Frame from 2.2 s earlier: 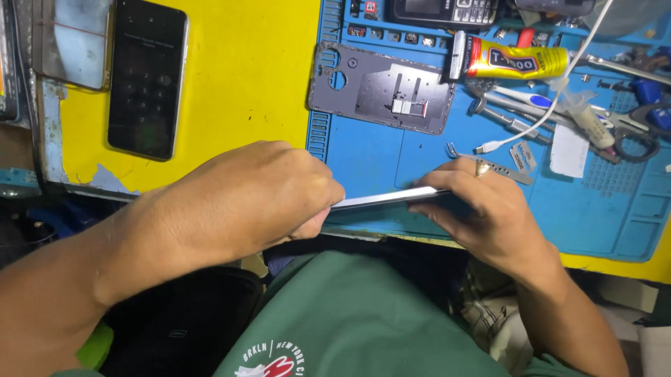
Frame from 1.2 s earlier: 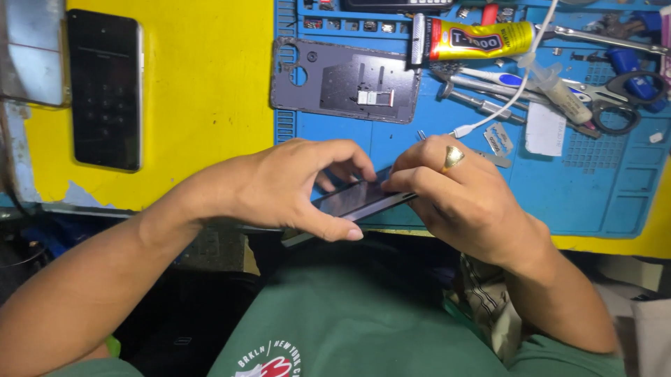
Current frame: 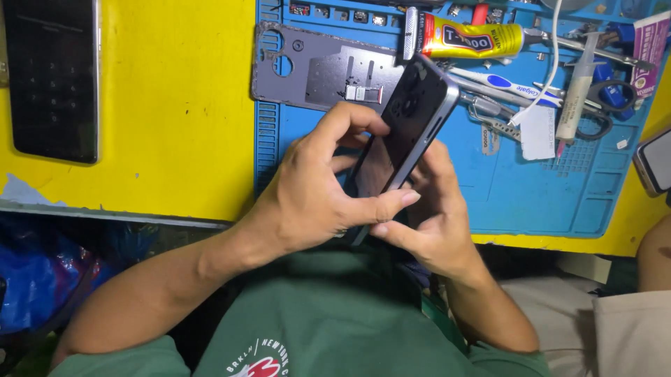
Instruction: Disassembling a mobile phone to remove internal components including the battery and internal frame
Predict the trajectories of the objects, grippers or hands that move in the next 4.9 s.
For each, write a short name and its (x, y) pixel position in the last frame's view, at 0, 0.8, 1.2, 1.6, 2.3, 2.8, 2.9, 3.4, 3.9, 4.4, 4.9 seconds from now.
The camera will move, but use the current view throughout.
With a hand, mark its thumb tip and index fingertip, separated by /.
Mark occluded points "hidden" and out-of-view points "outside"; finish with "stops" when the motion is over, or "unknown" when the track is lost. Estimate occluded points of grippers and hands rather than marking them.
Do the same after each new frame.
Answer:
black phone screen assembly with battery: (401, 145) (421, 155) (414, 157) (430, 162) (413, 173) (395, 161) (390, 163) (386, 163) (380, 174) (344, 188) (331, 191)
silver-edged phone internal frame: (407, 147) (421, 155) (414, 157) (430, 162) (413, 173) (400, 164) (395, 163) (391, 160) (379, 168) (336, 172) (330, 167)
left hand: (407, 198)/(383, 136) (376, 240)/(383, 227) (372, 248)/(375, 230) (371, 272)/(380, 229) (352, 251)/(363, 238) (411, 197)/(422, 50) (409, 186)/(438, 62) (398, 172)/(424, 63) (354, 225)/(406, 129) (315, 235)/(365, 154) (296, 198)/(326, 167)
right hand: (376, 227)/(414, 135) (424, 214)/(430, 125) (417, 216)/(419, 132) (422, 225)/(438, 130) (429, 230)/(391, 147) (378, 224)/(418, 136) (372, 224)/(416, 138) (370, 227)/(411, 140) (352, 225)/(387, 180) (345, 215)/(348, 207) (337, 218)/(322, 212)

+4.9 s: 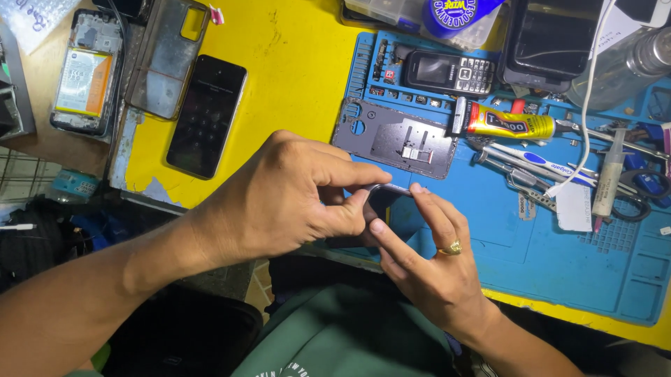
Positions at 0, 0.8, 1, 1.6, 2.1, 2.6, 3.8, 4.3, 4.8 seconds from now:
black phone screen assembly with battery: (386, 207) (345, 221) (342, 221) (334, 214) (335, 213) (345, 211) (359, 194) (388, 233) (381, 214)
silver-edged phone internal frame: (388, 190) (351, 197) (343, 197) (330, 200) (330, 200) (341, 191) (359, 176) (388, 201) (385, 189)
left hand: (367, 200)/(389, 182) (315, 197)/(336, 193) (303, 203)/(317, 197) (284, 213)/(294, 200) (286, 207)/(303, 207) (296, 200)/(320, 199) (299, 202)/(289, 202) (279, 199)/(275, 192) unknown
right hand: (383, 239)/(375, 226) (377, 234)/(345, 227) (385, 230)/(335, 227) (350, 234)/(317, 223) (350, 240)/(319, 226) (366, 233)/(322, 220) (374, 216)/(356, 203) (388, 223)/(372, 204) (395, 230)/(386, 209)

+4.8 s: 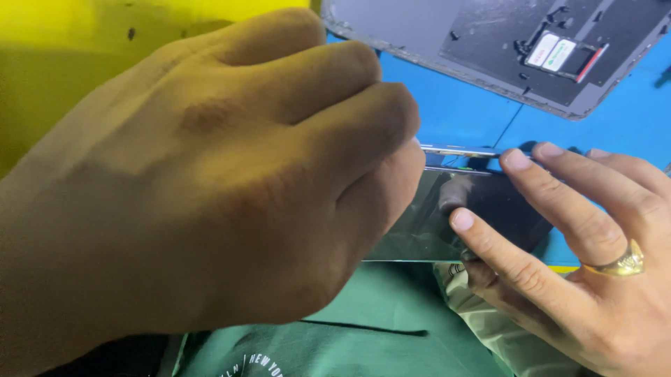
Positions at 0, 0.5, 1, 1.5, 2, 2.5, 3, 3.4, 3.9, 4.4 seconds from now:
black phone screen assembly with battery: (440, 215) (461, 220) (452, 232) (454, 239) (461, 232) (459, 233) (452, 235) (449, 240) (458, 251) (490, 269)
silver-edged phone internal frame: (451, 154) (459, 156) (441, 156) (438, 163) (429, 166) (428, 164) (428, 167) (429, 167) (434, 160) (449, 164)
right hand: (472, 257)/(456, 211) (476, 264)/(472, 214) (470, 269)/(481, 222) (483, 273)/(498, 225) (497, 288)/(642, 219) (482, 269)/(534, 197) (478, 298)/(542, 205) (457, 279)/(501, 219) (495, 283)/(483, 224) (525, 276)/(518, 240)

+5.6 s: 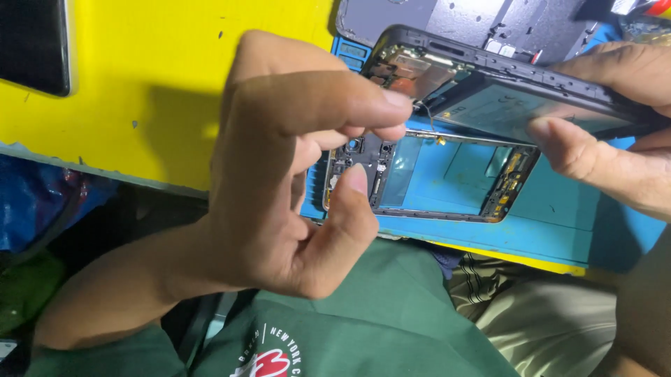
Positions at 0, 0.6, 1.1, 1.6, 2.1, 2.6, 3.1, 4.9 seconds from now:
black phone screen assembly with battery: (508, 96) (506, 97) (503, 95) (514, 91) (509, 94) outside outside outside
silver-edged phone internal frame: (430, 176) (430, 176) (430, 176) (430, 176) (430, 176) (430, 176) (430, 176) (402, 155)
left hand: (357, 168)/(384, 108) (374, 168)/(401, 115) (390, 172)/(418, 128) (389, 158)/(418, 95) (381, 163)/(405, 118) (174, 122)/(179, 97) (26, 114)/outside (364, 193)/(384, 146)
right hand: (536, 132)/(536, 88) (530, 132)/(533, 96) (532, 133)/(531, 103) (533, 132)/(530, 91) (530, 133)/(538, 87) outside outside (509, 148)/(521, 127)

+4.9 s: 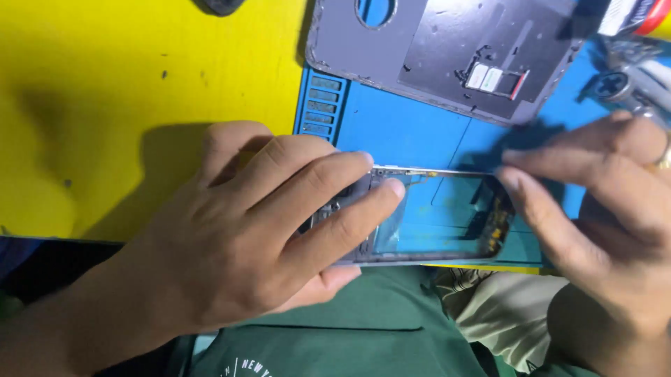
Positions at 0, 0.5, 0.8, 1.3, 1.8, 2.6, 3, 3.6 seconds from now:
silver-edged phone internal frame: (409, 216) (424, 234) (418, 232) (409, 250) (417, 250) (417, 246) (416, 245) hidden
metal tweezers: hidden hidden hidden (630, 155) (627, 158) (460, 189) (452, 186) (457, 186)
left hand: (359, 230)/(382, 191) (385, 277)/(382, 178) (385, 276)/(380, 179) (374, 318)/(377, 198) (381, 313)/(364, 205) (389, 297)/(365, 209) (368, 200)/(362, 207) unknown

